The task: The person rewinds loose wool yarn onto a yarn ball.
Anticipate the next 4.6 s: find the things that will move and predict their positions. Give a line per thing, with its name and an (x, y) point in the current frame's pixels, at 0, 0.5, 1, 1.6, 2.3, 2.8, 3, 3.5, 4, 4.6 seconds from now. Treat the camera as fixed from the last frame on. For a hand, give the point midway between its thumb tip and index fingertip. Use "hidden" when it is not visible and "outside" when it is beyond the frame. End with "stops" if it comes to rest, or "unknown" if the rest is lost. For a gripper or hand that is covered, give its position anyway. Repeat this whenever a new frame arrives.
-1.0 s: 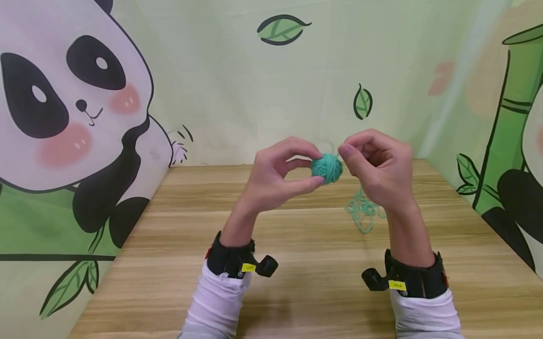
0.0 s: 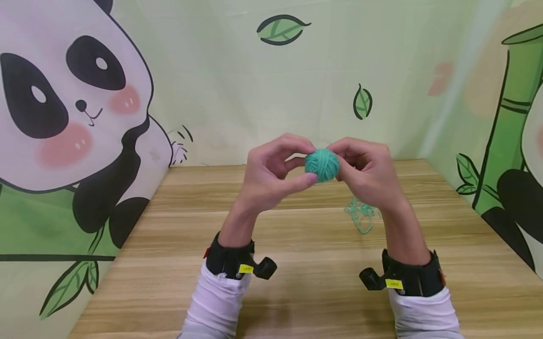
teal yarn ball: (322, 165) (314, 149) (316, 155) (309, 145) (315, 147) (315, 145) (315, 144) (318, 151) (322, 164) (326, 169)
loose teal yarn strand: (361, 213) (359, 216) (358, 217) (359, 219) (356, 221) (356, 221) (356, 222) (354, 226) (353, 230) (352, 231)
left hand: (308, 167) (302, 153) (308, 156) (305, 149) (309, 151) (308, 149) (307, 149) (311, 156) (314, 165) (316, 170)
right hand: (317, 160) (316, 172) (318, 170) (310, 179) (314, 176) (315, 174) (315, 174) (320, 167) (326, 159) (328, 155)

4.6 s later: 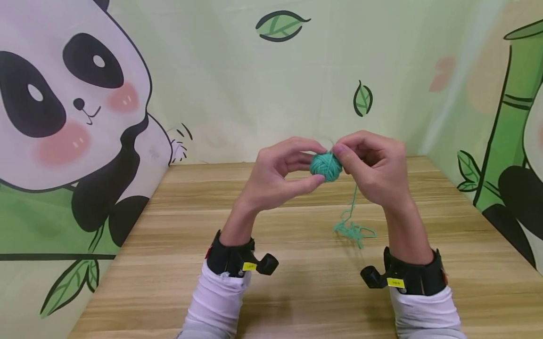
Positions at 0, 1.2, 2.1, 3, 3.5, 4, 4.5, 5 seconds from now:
teal yarn ball: (326, 167) (326, 171) (319, 160) (306, 140) (305, 138) (306, 139) (309, 143) (312, 146)
loose teal yarn strand: (351, 230) (350, 231) (348, 227) (344, 228) (343, 228) (341, 236) stops
left hand: (315, 168) (316, 171) (306, 162) (296, 145) (294, 144) (298, 146) (303, 148) (304, 152)
right hand: (327, 153) (327, 155) (317, 158) (310, 168) (310, 173) (312, 176) (314, 169) (315, 165)

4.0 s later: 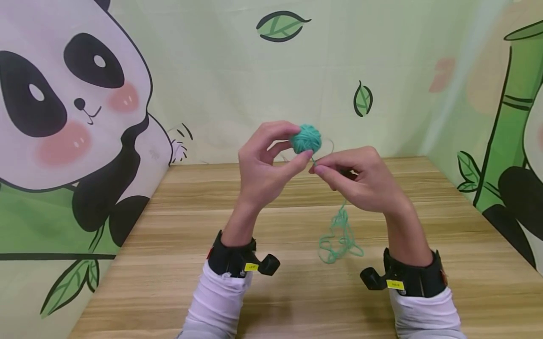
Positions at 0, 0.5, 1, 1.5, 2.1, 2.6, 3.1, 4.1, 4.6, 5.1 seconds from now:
teal yarn ball: (306, 139) (309, 143) (312, 146) (315, 150) (321, 161) (325, 171) (328, 176) (319, 163) (312, 150) (308, 142)
loose teal yarn strand: (341, 236) (340, 235) (340, 233) (341, 231) (341, 228) (341, 226) (340, 223) (342, 223) (341, 228) (341, 246)
left hand: (298, 146) (303, 148) (304, 152) (308, 156) (312, 165) (316, 171) (316, 177) (307, 166) (300, 154) (298, 148)
right hand: (312, 176) (314, 169) (315, 165) (321, 162) (326, 157) (327, 157) (327, 157) (323, 158) (318, 162) (312, 172)

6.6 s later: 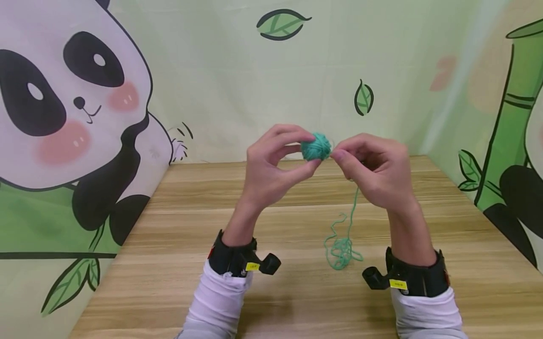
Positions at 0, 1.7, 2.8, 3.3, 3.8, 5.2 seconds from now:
right hand: (328, 158) (326, 154) (312, 174) stops

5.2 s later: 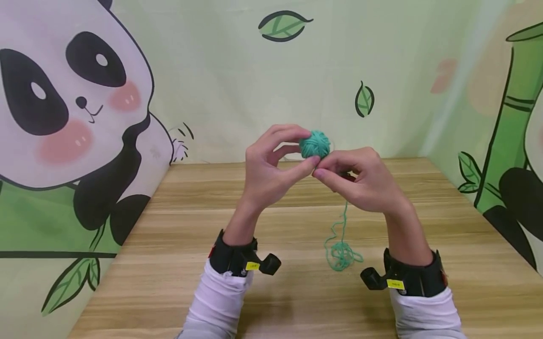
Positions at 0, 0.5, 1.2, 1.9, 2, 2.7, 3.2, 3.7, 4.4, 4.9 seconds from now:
teal yarn ball: (315, 145) (315, 145) (314, 144) (314, 144) (316, 145) (326, 161) (328, 168) (328, 171) (328, 172) (325, 164)
left hand: (305, 150) (306, 150) (305, 149) (306, 150) (306, 151) (315, 165) (316, 170) (315, 172) (315, 173) (311, 167)
right hand: (310, 177) (312, 177) (312, 178) (323, 163) (325, 160) (332, 152) (331, 153) (330, 155) (328, 157) (321, 160)

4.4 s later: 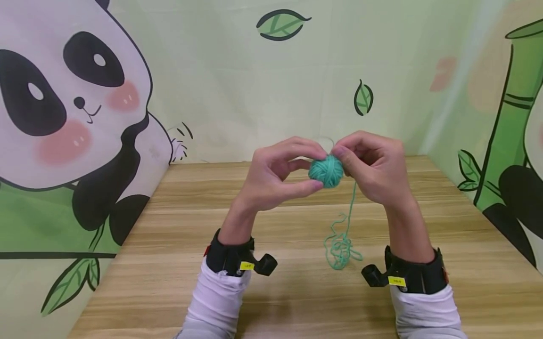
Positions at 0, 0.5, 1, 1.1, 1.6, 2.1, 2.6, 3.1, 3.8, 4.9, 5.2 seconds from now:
teal yarn ball: (327, 171) (323, 163) (315, 148) (313, 145) (311, 142) (314, 147) (321, 158) (329, 175) (326, 171) (312, 144) (310, 141)
loose teal yarn strand: (341, 247) (340, 245) (340, 245) (340, 245) (341, 246) (339, 232) (340, 227) (346, 221) (345, 220) stops
right hand: (326, 156) (319, 159) (317, 171) (316, 172) (314, 172) (321, 162) (328, 156) (332, 155) (322, 155) (313, 174) (310, 176)

